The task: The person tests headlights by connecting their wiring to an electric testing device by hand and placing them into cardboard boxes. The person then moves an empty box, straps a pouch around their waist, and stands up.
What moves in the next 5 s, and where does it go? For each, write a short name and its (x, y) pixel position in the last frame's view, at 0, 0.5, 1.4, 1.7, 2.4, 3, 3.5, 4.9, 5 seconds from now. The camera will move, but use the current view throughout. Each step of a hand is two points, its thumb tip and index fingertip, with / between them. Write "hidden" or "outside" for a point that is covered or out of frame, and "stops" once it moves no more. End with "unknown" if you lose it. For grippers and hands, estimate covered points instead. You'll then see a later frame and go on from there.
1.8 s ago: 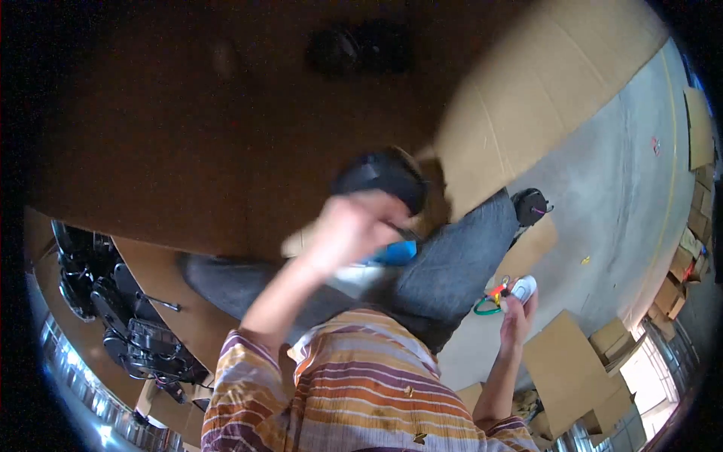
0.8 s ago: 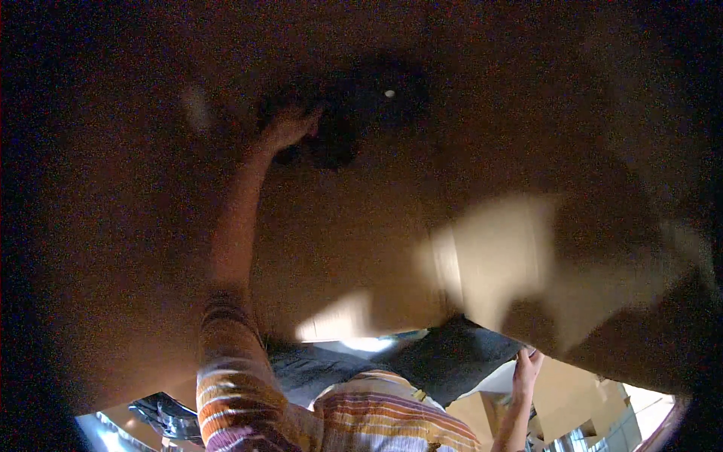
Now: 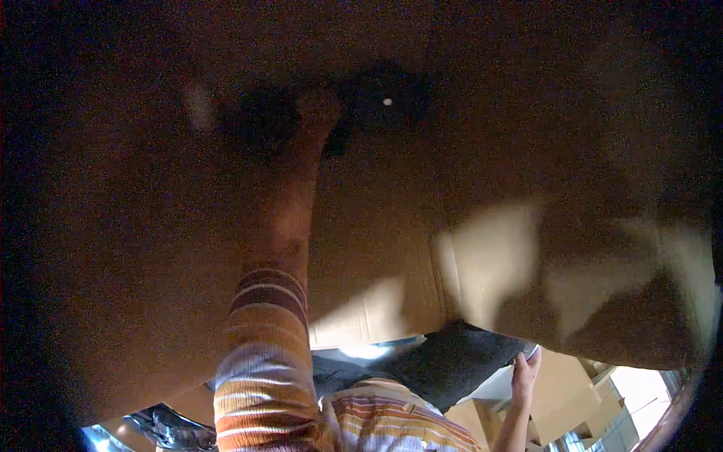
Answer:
round black headlight: (267, 119) (244, 129) (419, 385) (433, 397) (436, 401) (403, 361) (405, 355) (300, 129) (304, 128)
round black headlight: (332, 127) (317, 129) (456, 344) (480, 363) (487, 373) (473, 323) (473, 319) (338, 109) (341, 109)
round black headlight: (387, 99) (387, 99) (387, 99) (387, 99) (387, 99) (387, 99) (387, 99) (400, 107) (406, 108)
white tester switch with wires: (530, 351) (529, 347) (522, 401) (530, 406) (511, 407) (531, 385) (528, 383) (525, 357) (526, 357)
left hand: (340, 103)/(331, 99) (323, 137)/(319, 133) (484, 394)/(508, 384) (480, 410)/(499, 403) (476, 410)/(486, 407) (498, 397)/(495, 391) (490, 402)/(494, 393) (377, 122)/(371, 116) (382, 123)/(376, 117)
right hand: (517, 354)/(524, 339) (517, 354)/(523, 343) (503, 410)/(516, 393) (511, 416)/(525, 398) (499, 416)/(510, 399) (521, 394)/(533, 375) (538, 385)/(530, 373) (541, 345)/(535, 342) (542, 346)/(537, 343)

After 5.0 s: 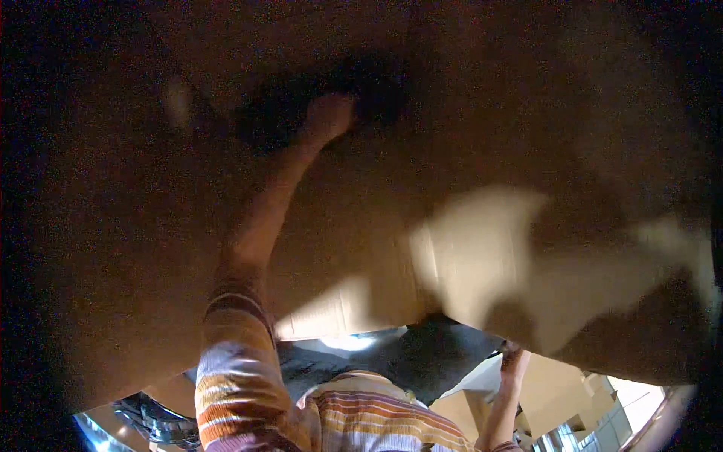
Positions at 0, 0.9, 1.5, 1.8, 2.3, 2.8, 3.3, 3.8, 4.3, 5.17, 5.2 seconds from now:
round black headlight: (271, 118) (340, 348) (368, 390) (377, 395) (364, 379) (369, 370) (355, 400) hidden (126, 447) (116, 443) (116, 443)
round black headlight: (307, 96) (400, 338) (418, 361) (424, 363) (412, 362) (414, 359) (409, 370) outside (103, 383) (109, 414) (109, 414)
round black headlight: (374, 93) (435, 335) (453, 383) (463, 387) (427, 358) (424, 346) (406, 411) hidden hidden hidden hidden
white tester switch with wires: (509, 347) (498, 390) (488, 403) (488, 400) (490, 387) (491, 381) (524, 374) (515, 344) (511, 346) (476, 291) (476, 287)
left hand: (350, 109)/(344, 103) (432, 404)/(457, 398) (441, 414)/(480, 406) (446, 411)/(483, 403) (463, 409)/(485, 397) (466, 407)/(485, 397) (451, 423)/(474, 415) unknown
right hand: (526, 335)/(520, 332) (487, 405)/(502, 386) (479, 428)/(489, 407) (479, 422)/(491, 406) (485, 407)/(492, 385) (497, 388)/(494, 377) (531, 380)/(525, 368) (526, 343)/(522, 324) (518, 349)/(520, 326) (473, 287)/(470, 283) (474, 284)/(470, 281)

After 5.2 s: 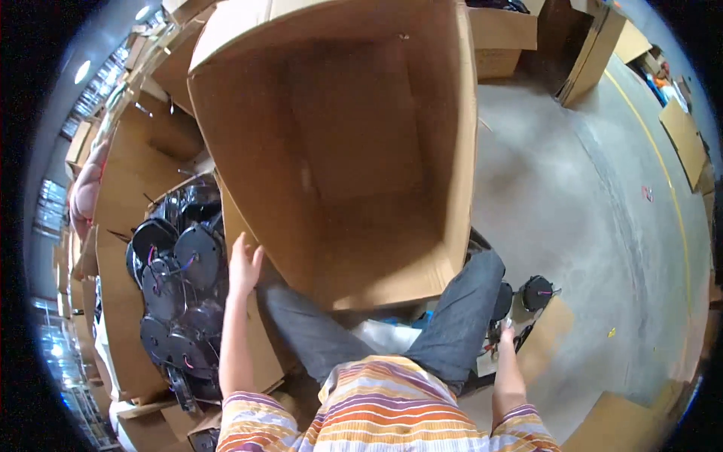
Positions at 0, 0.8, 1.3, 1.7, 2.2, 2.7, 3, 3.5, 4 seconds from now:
large open cardboard box: (350, 156) (351, 132) (351, 122) (340, 104) (323, 96) (326, 99) (325, 120) (306, 120) (302, 133)
left hand: (260, 251)/(243, 235) (262, 175)/(252, 164) (271, 126)/(267, 128) (260, 128)/(261, 127) (244, 130)/(245, 128) (241, 136)/(239, 133) (236, 136)/(235, 134) (229, 137)/(227, 139) (217, 157)/(215, 159)
right hand: (502, 319)/(501, 322) (454, 188)/(472, 170) (440, 102)/(444, 102) (427, 92)/(430, 91) (388, 72)/(393, 71) (390, 78)/(397, 71) (437, 103)/(438, 100) (387, 411)/(386, 432) (404, 429)/(408, 439)

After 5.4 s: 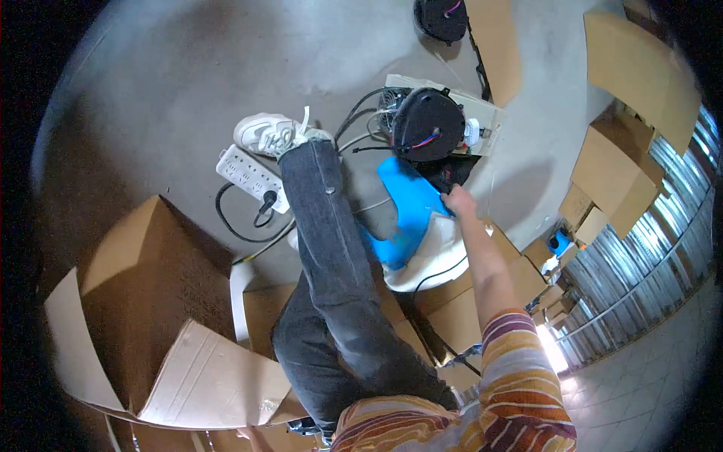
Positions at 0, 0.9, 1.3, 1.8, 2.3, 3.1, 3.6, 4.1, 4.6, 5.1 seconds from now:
black mesh waist pouch: (450, 173) (486, 191) (560, 258) hidden hidden hidden hidden hidden hidden hidden
left hand: (235, 409)/(231, 409) (225, 395)/(226, 393) (241, 393)/(242, 390) (250, 447)/(242, 430) unknown
right hand: (443, 195)/(455, 191) (523, 222)/(518, 227) (585, 286)/(573, 293) unknown

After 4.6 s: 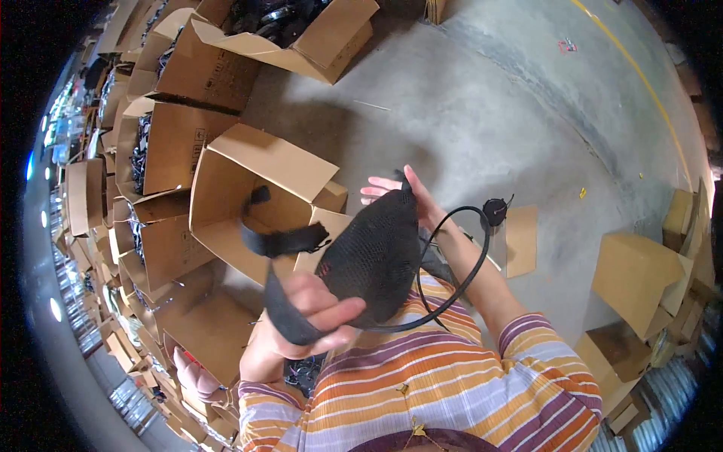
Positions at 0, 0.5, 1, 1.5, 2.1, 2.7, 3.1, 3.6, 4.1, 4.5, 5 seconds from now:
black mesh waist pouch: (371, 260) (399, 234) (481, 251) (539, 269) (565, 301) hidden hidden hidden (458, 298) (464, 295) (454, 294)
left hand: (356, 328)/(358, 306) (330, 260)/(343, 261) (404, 246)/(414, 252) (371, 336)/(375, 337) (403, 336)/(406, 335) (410, 351)/(410, 348) (400, 372)/(399, 369) (359, 368)/(359, 361) (366, 369)/(365, 362) (359, 359)/(359, 352) (340, 360)/(341, 353)
right hand: (408, 168)/(373, 181) (495, 163)/(474, 186) (547, 228)/(546, 259) (562, 255)/(573, 275) (547, 314)/(559, 332) (538, 293)/(549, 315) (512, 274)/(524, 296) (515, 257)/(524, 277) (485, 245)/(494, 270) (450, 252)/(459, 275) (401, 258)/(386, 234)

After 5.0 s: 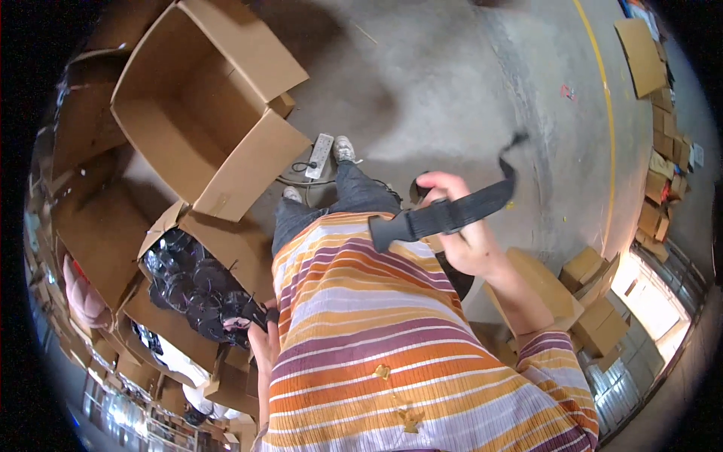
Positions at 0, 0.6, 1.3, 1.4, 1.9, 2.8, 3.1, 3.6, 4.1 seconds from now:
black mesh waist pouch: (456, 275) (305, 302) (293, 311) (287, 304) (281, 313) (292, 306) (295, 308) (302, 307) (299, 296)
left hand: (270, 311)/(271, 303) (311, 306)/(307, 284) (309, 322)/(303, 304) (306, 316)/(298, 300) (281, 307)/(276, 287) (286, 293)/(282, 275) (293, 294)/(287, 278) (304, 291)/(300, 275) (311, 305)/(301, 285)
right hand: (435, 222)/(428, 188) (370, 225)/(376, 215) (351, 279)/(347, 262) (345, 277)/(343, 259) (326, 272)/(329, 255) (315, 286)/(333, 264) (320, 286)/(337, 262) (321, 289)/(320, 272) (347, 277)/(340, 244)

